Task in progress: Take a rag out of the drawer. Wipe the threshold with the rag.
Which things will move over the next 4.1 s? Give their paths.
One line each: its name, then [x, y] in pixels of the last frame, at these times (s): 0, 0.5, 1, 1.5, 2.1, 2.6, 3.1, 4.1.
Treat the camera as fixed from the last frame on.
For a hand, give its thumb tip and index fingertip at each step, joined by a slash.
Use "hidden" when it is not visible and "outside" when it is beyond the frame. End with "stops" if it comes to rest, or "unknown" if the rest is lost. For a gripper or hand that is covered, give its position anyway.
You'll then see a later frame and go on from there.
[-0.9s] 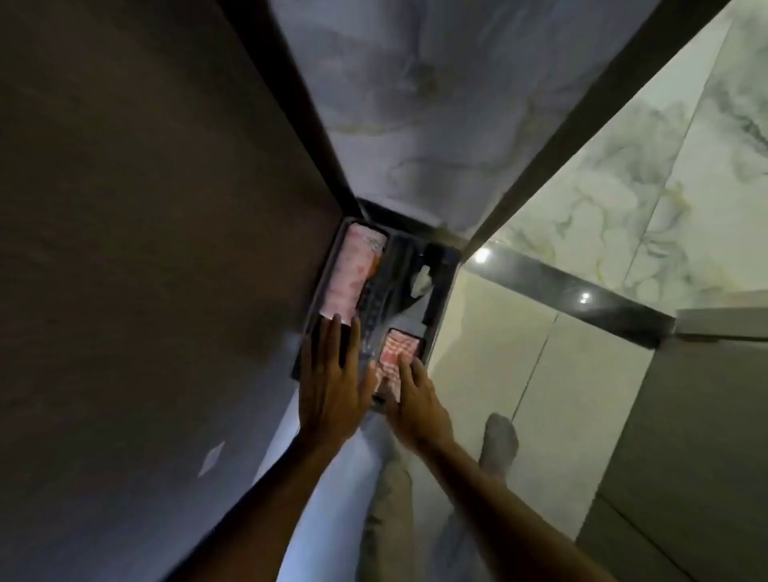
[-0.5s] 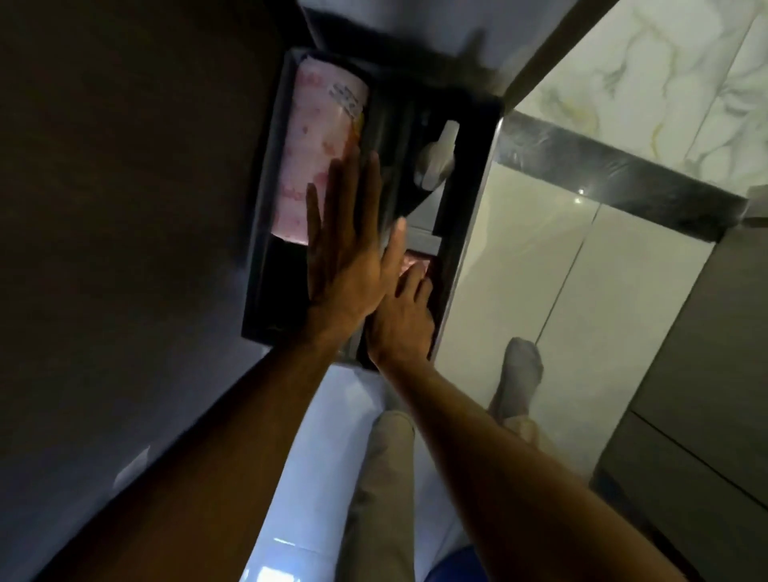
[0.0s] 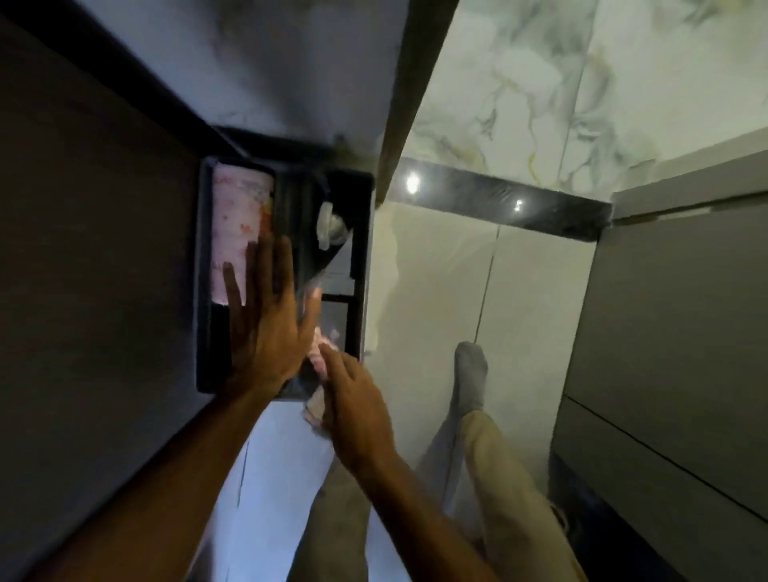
pink and white checkered rag: [320, 374] [538, 307] [484, 216] [457, 174] [432, 173] [445, 169] [436, 170] [472, 179]
left hand: [316, 283]/[274, 237] [506, 275]/[469, 268] [471, 253]/[450, 236] [425, 242]/[414, 217] [419, 240]/[402, 220] [417, 239]/[401, 222] [413, 239]/[402, 221] [440, 243]/[432, 219]
right hand: [309, 396]/[320, 345] [538, 292]/[521, 280] [485, 214]/[485, 199] [446, 184]/[456, 161] [419, 184]/[429, 159] [431, 174]/[444, 151] [419, 180]/[431, 157] [457, 183]/[474, 162]

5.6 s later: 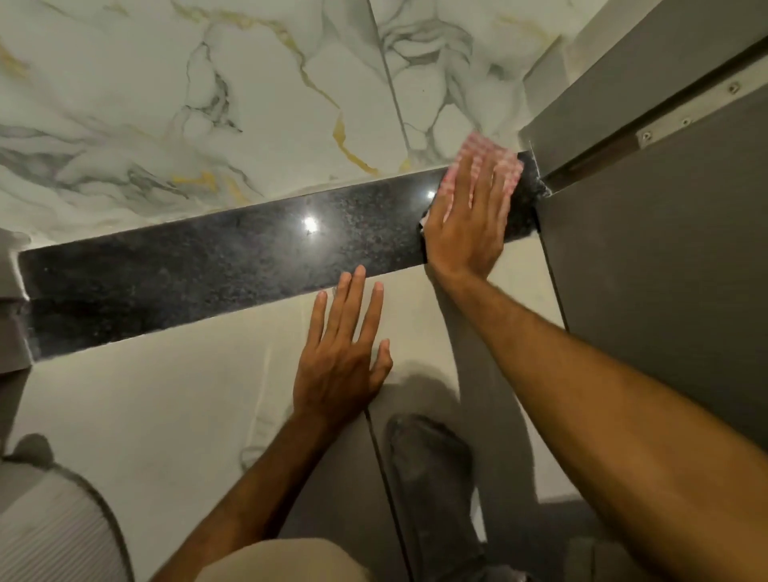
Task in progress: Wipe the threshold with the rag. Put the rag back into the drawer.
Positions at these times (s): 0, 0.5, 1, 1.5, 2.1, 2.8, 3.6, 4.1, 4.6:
pink and white checkered rag: [475, 184] [471, 173] [399, 194] [256, 225] [119, 307] [139, 248] outside hidden hidden
left hand: [381, 335]/[371, 280] [385, 335]/[372, 281] [348, 356]/[330, 304] [259, 382]/[224, 341] [164, 420]/[116, 388] [168, 414]/[99, 384] unknown
right hand: [447, 187]/[481, 149] [443, 182]/[471, 139] [368, 209]/[397, 164] [230, 255]/[237, 194] [131, 361]/[98, 306] [115, 286]/[100, 225] outside unknown

